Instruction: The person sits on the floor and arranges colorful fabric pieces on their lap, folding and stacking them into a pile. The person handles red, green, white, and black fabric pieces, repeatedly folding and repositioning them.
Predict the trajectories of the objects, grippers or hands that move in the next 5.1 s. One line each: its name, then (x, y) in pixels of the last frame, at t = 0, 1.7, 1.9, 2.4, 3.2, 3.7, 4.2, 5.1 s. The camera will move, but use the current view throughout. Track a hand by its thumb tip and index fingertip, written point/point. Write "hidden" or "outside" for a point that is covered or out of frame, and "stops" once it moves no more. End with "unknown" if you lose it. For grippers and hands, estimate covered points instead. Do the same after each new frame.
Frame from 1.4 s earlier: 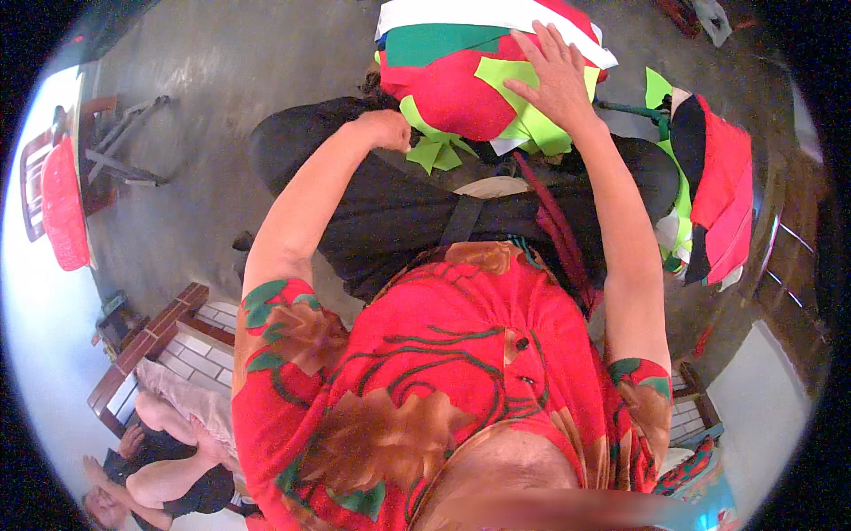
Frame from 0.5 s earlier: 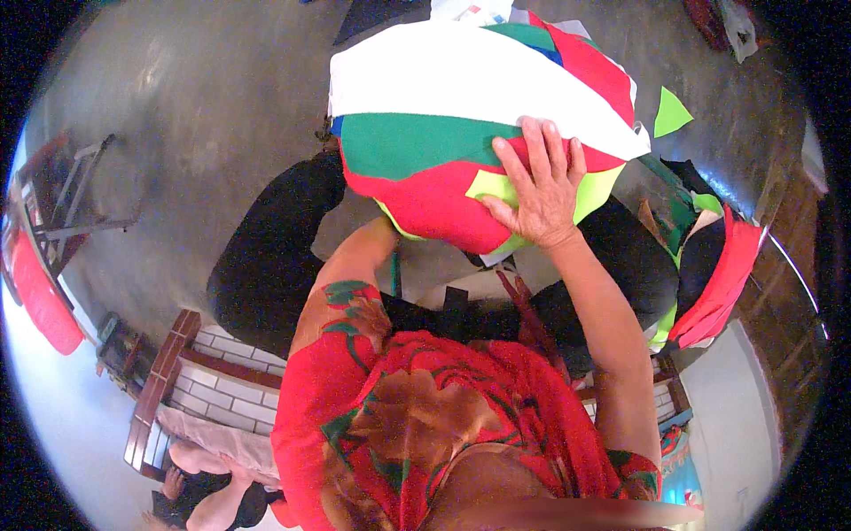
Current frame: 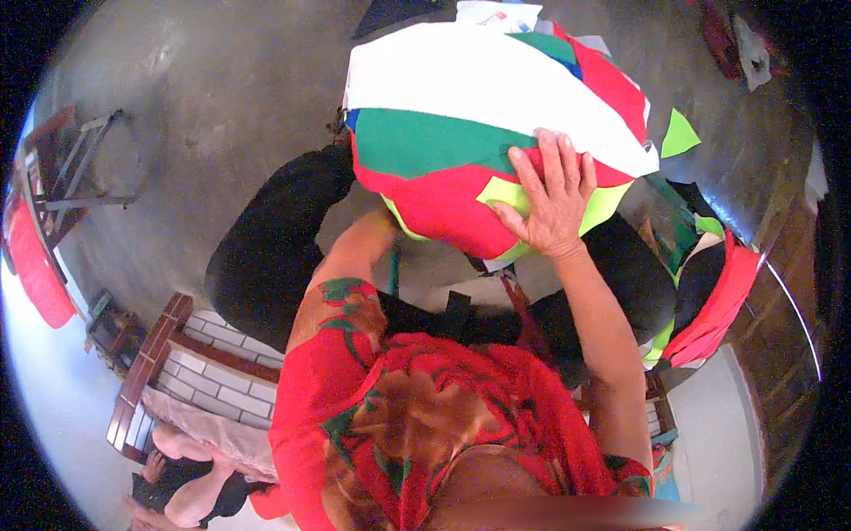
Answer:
lime green fabric piece: hidden (402, 255) (447, 273) (470, 181) (484, 172) (489, 157) stops
pink fabric piece: (719, 312) (719, 312) (719, 312) (719, 312) (719, 312) (719, 312) (706, 324) (716, 338)
left hand: (441, 208)/(450, 191) (378, 266)/(409, 256) (419, 317)/(471, 289) (414, 220)/(446, 177) (417, 171)/(426, 145) (469, 188)/(484, 151) (469, 189)/(486, 154) (481, 191)/(495, 156)
right hand: (496, 202)/(513, 150) (508, 187)/(525, 135) (604, 238)/(627, 200) (630, 254)/(645, 232) (627, 253)/(642, 229) (636, 272)/(649, 253) (687, 319)/(706, 331) (731, 383)/(733, 377)

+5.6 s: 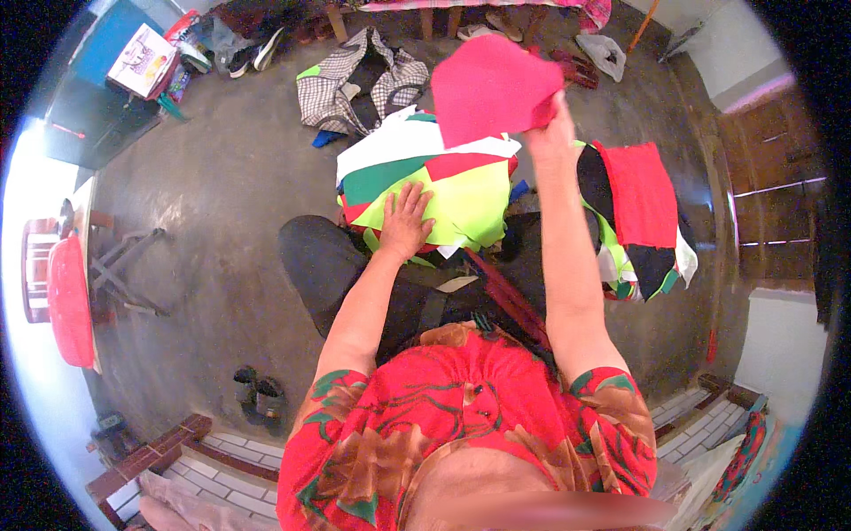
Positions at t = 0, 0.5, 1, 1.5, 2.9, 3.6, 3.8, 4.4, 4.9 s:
pink fabric piece: (492, 90) (460, 144) (467, 148) (463, 146) (474, 153) stops
red fabric piece: (642, 194) (642, 194) (642, 194) (642, 194) (660, 182) (476, 240) (479, 242) (410, 228) (403, 131)
left hand: (431, 221)/(428, 192) (433, 221)/(430, 193) (433, 221)/(429, 191) (426, 222)/(424, 192) (427, 223)/(424, 193) (486, 260)/(478, 227) (488, 261)/(476, 243) (388, 213)/(390, 194) (349, 115)/(348, 91)
right hand: (556, 91)/(538, 78) (508, 154)/(504, 148) (505, 166)/(512, 161) (450, 194)/(457, 161) (655, 191)/(658, 189) (483, 230)/(482, 221) (490, 230)/(490, 224) (553, 231)/(561, 214) (557, 225)/(562, 213)

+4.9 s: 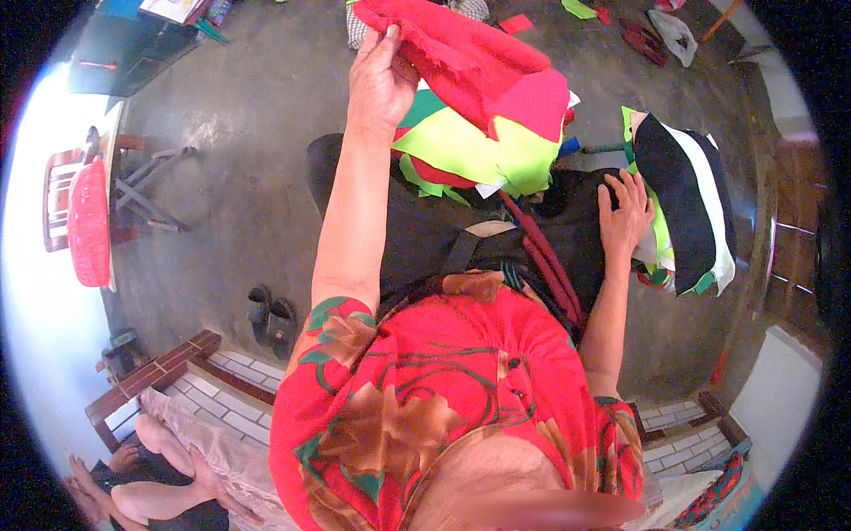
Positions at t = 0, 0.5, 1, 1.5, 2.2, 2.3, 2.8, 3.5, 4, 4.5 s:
red fabric piece: (452, 56) (461, 98) (462, 93) (456, 97) (444, 100) (447, 100) (431, 99) (438, 91) stops
black fabric piece: (677, 202) (677, 202) (677, 202) (677, 202) (677, 202) (677, 202) (677, 202) (677, 202) (677, 202) (669, 184)
left hand: (393, 32)/(395, 9) (419, 96)/(401, 80) (450, 111)/(443, 85) (420, 108)/(407, 86) (389, 121)/(353, 111) (391, 119)/(353, 108) (385, 118)/(369, 106) (433, 130)/(417, 97) stops
right hand: (604, 189)/(612, 177) (605, 188)/(612, 177) (606, 188)/(613, 177) (605, 188)/(612, 178) (605, 188)/(611, 179) (605, 189)/(611, 179) (604, 189)/(611, 177) (597, 189)/(604, 180) (663, 197)/(673, 187) (690, 216)/(704, 214)

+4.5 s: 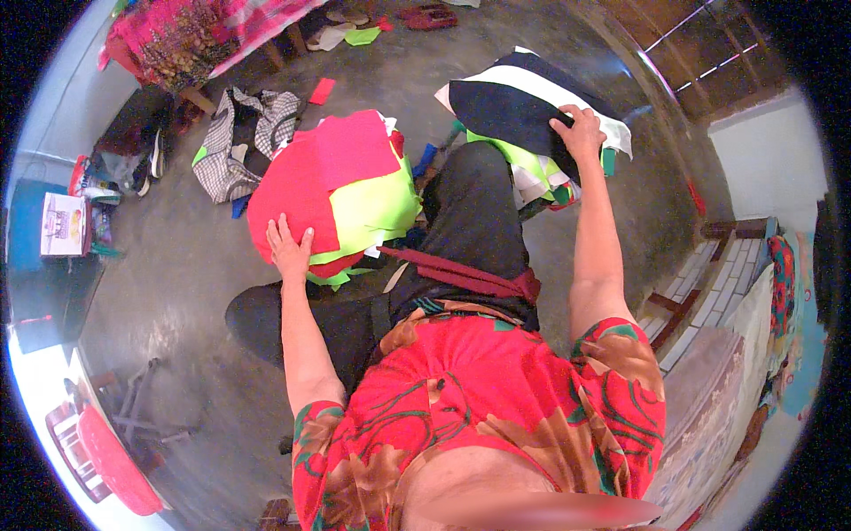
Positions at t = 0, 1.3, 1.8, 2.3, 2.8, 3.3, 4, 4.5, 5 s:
black fabric piece: (519, 117) (374, 256) (354, 230) (355, 232) (353, 235) (345, 230) (372, 218) (364, 215) (364, 215)
white fabric piece: (545, 89) (545, 89) (545, 89) (545, 89) (545, 89) (545, 89) (545, 89) (545, 89) (548, 114)
left hand: (311, 230)/(281, 213) (348, 275)/(340, 261) (309, 258)/(300, 252) (293, 264)/(286, 259) (291, 266)/(287, 263) (285, 249)/(268, 245) (323, 252)/(314, 239) (326, 255)/(316, 242) unknown
right hand: (555, 125)/(565, 111) (408, 224)/(401, 211) (397, 178)/(395, 169) (406, 169)/(402, 160) (412, 173)/(404, 165) (395, 171)/(393, 162) (398, 172)/(393, 158) (533, 95)/(541, 80) (516, 101)/(530, 79)

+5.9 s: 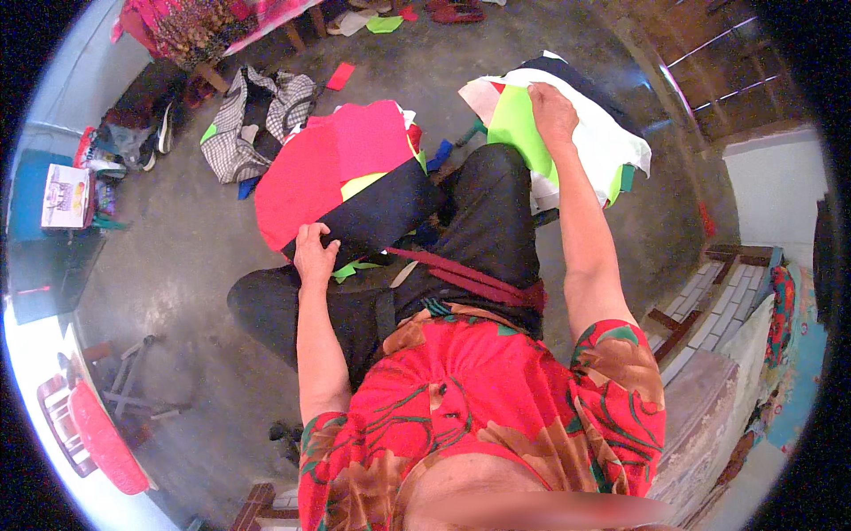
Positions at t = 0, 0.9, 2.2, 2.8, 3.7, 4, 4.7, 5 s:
white fabric piece: (585, 126) (550, 81) (399, 225) (297, 99) (354, 176) (353, 185) (352, 176) (351, 174)
right hand: (535, 92)/(539, 88) (558, 60)/(553, 58) (448, 197)/(435, 189) outside (432, 180)/(426, 184) (423, 169)/(418, 170) (413, 169)/(419, 155) (417, 166)/(424, 152)

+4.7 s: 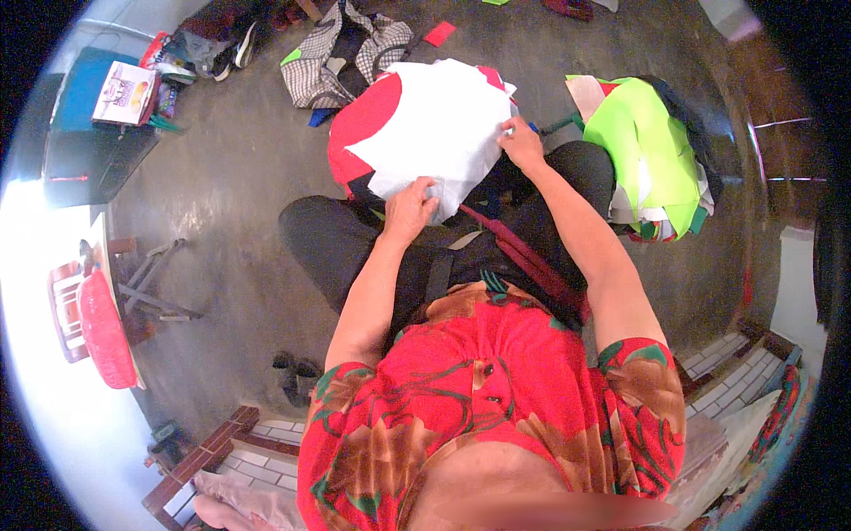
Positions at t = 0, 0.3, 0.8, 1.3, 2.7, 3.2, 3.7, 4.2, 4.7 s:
white fabric piece: (436, 130) (435, 129) (436, 133) (444, 133) (455, 129) (451, 132) (454, 132) (465, 129) (465, 129)
left hand: (435, 203)/(429, 185) (438, 203)/(431, 183) (441, 201)/(434, 195) (439, 207)/(436, 192) (437, 161)/(421, 137) (433, 169)/(419, 145) (430, 163)/(419, 138) (426, 158)/(417, 134) (424, 158)/(417, 132)
right hand: (496, 142)/(504, 130) (500, 140)/(509, 128) (504, 133)/(501, 121) (511, 145)/(510, 130) (490, 76)/(499, 69) (476, 83)/(476, 75) (477, 89)/(476, 83) (519, 127)/(520, 107) (680, 153)/(698, 143)

